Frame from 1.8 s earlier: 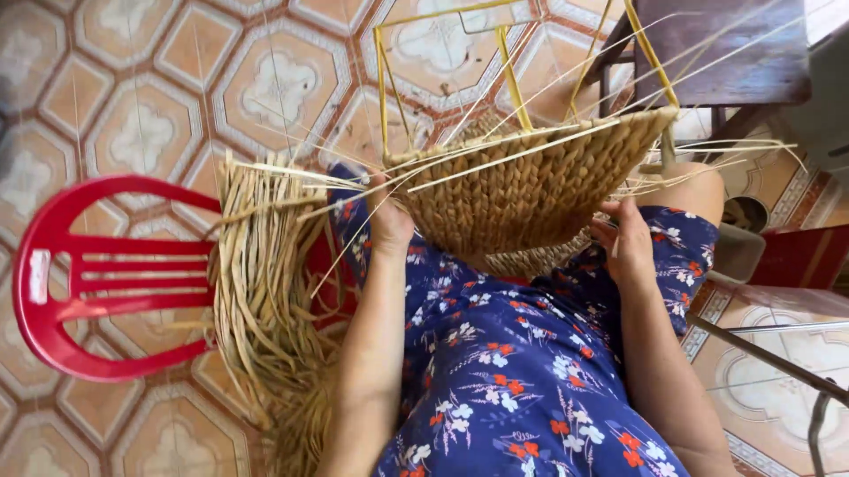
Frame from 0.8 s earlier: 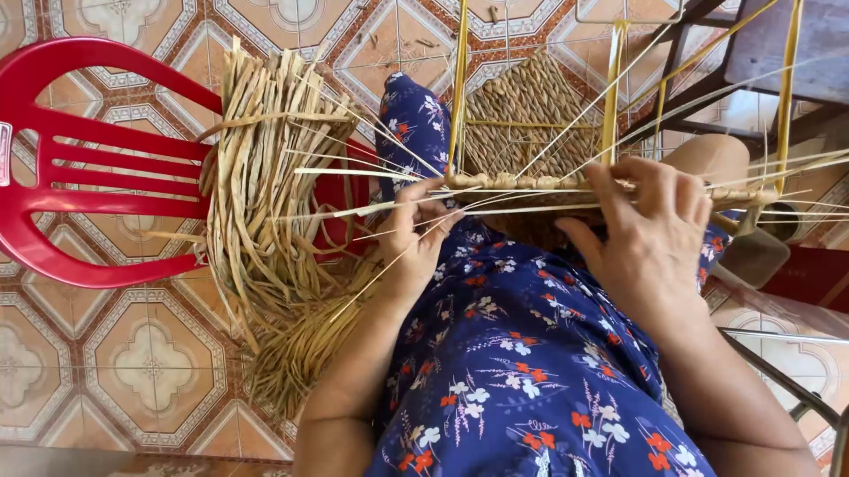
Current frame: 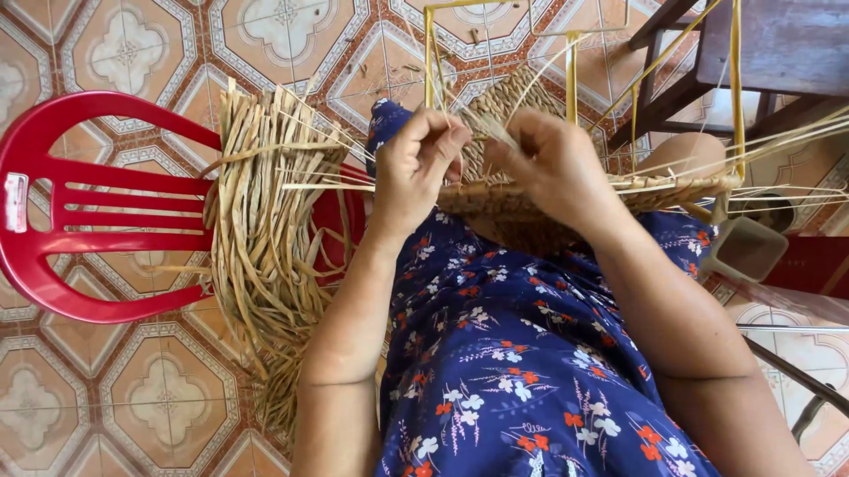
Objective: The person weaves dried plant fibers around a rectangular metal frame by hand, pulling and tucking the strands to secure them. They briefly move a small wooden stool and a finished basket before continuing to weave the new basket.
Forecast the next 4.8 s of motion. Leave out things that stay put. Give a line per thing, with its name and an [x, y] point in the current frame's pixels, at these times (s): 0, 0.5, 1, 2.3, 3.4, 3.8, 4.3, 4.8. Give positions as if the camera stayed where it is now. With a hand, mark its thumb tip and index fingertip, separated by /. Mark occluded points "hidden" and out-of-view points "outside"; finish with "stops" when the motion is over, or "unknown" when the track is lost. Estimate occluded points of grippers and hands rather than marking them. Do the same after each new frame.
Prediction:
partly woven basket on yellow metal frame: [570, 159] [563, 158] [582, 157] [557, 147] [547, 141] [616, 82] [653, 38] [593, 167]
left hand: [465, 135]/[465, 137] [550, 134]/[547, 144] [541, 80]/[555, 108] [498, 99]/[474, 103] [671, 135]/[674, 128] outside outside [412, 182]/[419, 172]
right hand: [488, 160]/[502, 155] [523, 56]/[521, 50] [624, 220]/[685, 156] [645, 66]/[655, 28] [660, 228]/[690, 202] [779, 163]/[758, 147] outside [767, 214]/[736, 207]

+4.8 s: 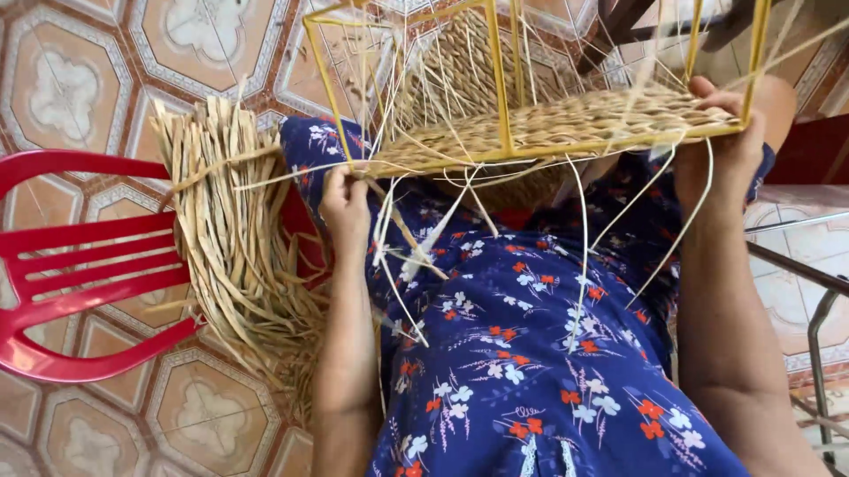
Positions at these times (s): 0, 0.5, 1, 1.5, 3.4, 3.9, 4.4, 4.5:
partly woven basket on yellow metal frame: [537, 113] [524, 123] [521, 124] [535, 122] [539, 131] [539, 125] [545, 138] [548, 145]
left hand: [358, 182]/[362, 169] [364, 179]/[362, 161] [384, 188]/[357, 151] [437, 154]/[432, 152] unknown
right hand: [748, 111]/[710, 111] [721, 124]/[703, 119] [717, 170]/[721, 158] [524, 179]/[536, 127] [574, 201]/[551, 191] [572, 194]/[552, 184] [560, 184]/[550, 169] [564, 192]/[557, 175]

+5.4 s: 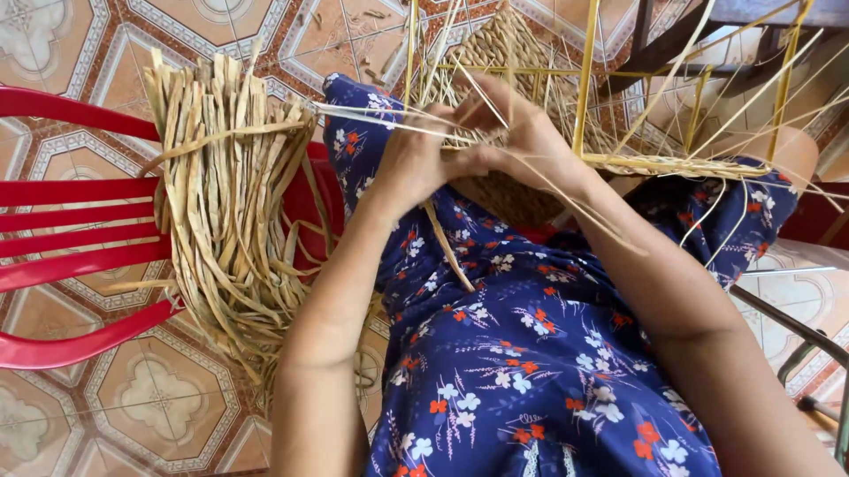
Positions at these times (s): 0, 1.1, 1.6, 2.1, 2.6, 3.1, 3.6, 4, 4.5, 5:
left hand: [486, 164]/[463, 121] [518, 144]/[510, 150] [498, 81]/[504, 114] [505, 149]/[511, 142] [514, 158]/[505, 148] [518, 163]/[512, 146] [515, 159]/[511, 140] [535, 146]/[521, 154] [505, 46]/[508, 56] [482, 32]/[482, 14]
right hand: [463, 161]/[460, 80] [554, 92]/[538, 87] [533, 159]/[526, 139] [531, 144]/[500, 111] [555, 160]/[556, 153] [556, 163]/[559, 156] [562, 162]/[586, 150] [555, 163]/[573, 158] [560, 213]/[567, 186] [505, 110]/[503, 114]

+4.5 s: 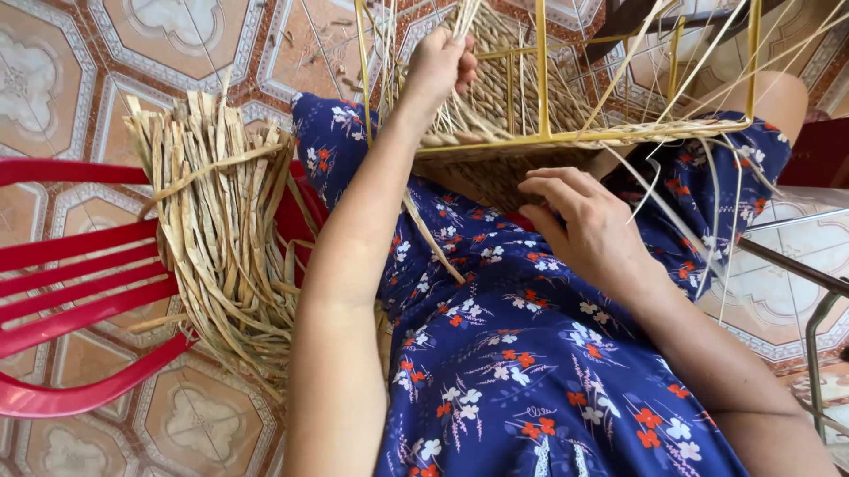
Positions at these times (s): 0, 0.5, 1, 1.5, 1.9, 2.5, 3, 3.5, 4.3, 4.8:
left hand: [459, 45]/[465, 53] [419, 42]/[421, 23] [433, 90]/[441, 100] [460, 189]/[451, 177] [569, 109]/[569, 109] [560, 42]/[566, 24] [557, 166]/[562, 141] [560, 154]/[566, 147] [560, 129]/[549, 124] [575, 144]/[549, 128]
right hand: [526, 210]/[528, 182] [466, 110]/[466, 114] [472, 66]/[460, 62] [583, 230]/[580, 212] [587, 134]/[590, 123] [559, 118]/[560, 109] [561, 150]/[574, 146] [562, 162]/[573, 158] [550, 76]/[557, 83] [552, 48]/[552, 57]

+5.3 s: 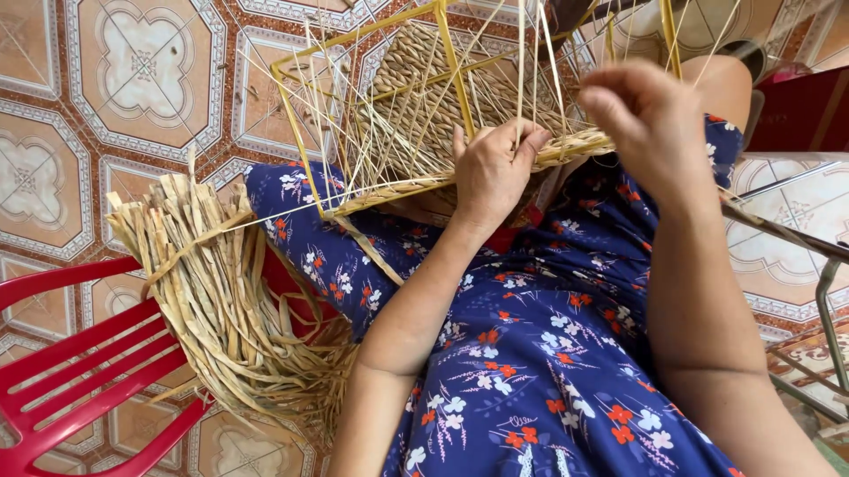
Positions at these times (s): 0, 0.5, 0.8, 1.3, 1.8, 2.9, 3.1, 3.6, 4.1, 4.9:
left hand: [547, 137]/[536, 140] [551, 155]/[535, 141] [570, 163]/[563, 158] [563, 176]/[575, 166] [572, 178]/[570, 162] [572, 125]/[559, 117] [590, 147]/[569, 137] [582, 111]/[584, 107] [575, 115]/[576, 108] [616, 139]/[608, 133]
right hand: [584, 95]/[584, 81] [543, 90]/[547, 90] [584, 134]/[585, 134] [588, 188]/[596, 190] [576, 187]/[589, 186] [582, 94]/[590, 82] [572, 78]/[571, 75] [605, 211]/[609, 183] [602, 64]/[608, 65] [633, 128]/[635, 127]

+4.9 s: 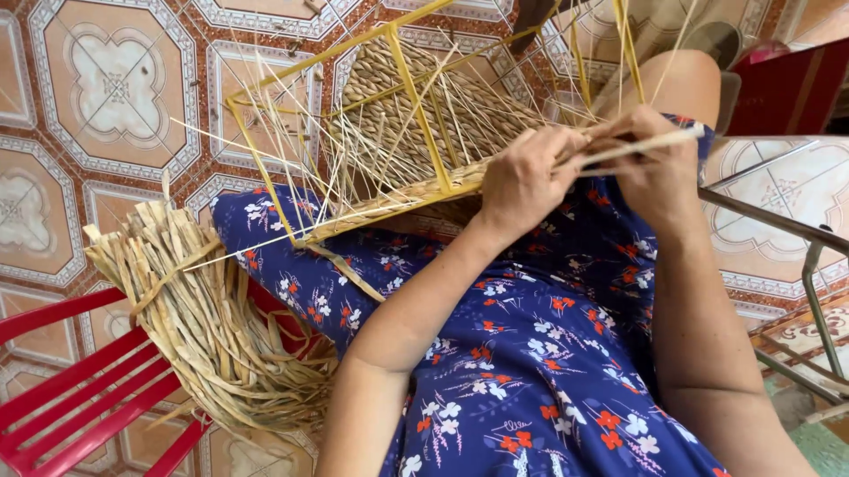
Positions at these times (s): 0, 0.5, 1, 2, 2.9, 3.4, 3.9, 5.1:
left hand: [583, 152]/[575, 146] [586, 180]/[587, 168] [589, 194]/[598, 179] [574, 170]/[570, 159] [543, 122]/[556, 128] [539, 121]/[552, 125] [623, 228]/[622, 169] [592, 173]/[583, 158]
right hand: [596, 142]/[598, 141] [595, 176]/[603, 175] [607, 197]/[614, 198] [582, 88]/[581, 73] [620, 207]/[636, 168] [583, 90]/[583, 85] [610, 157]/[584, 158] [629, 160]/[629, 146]

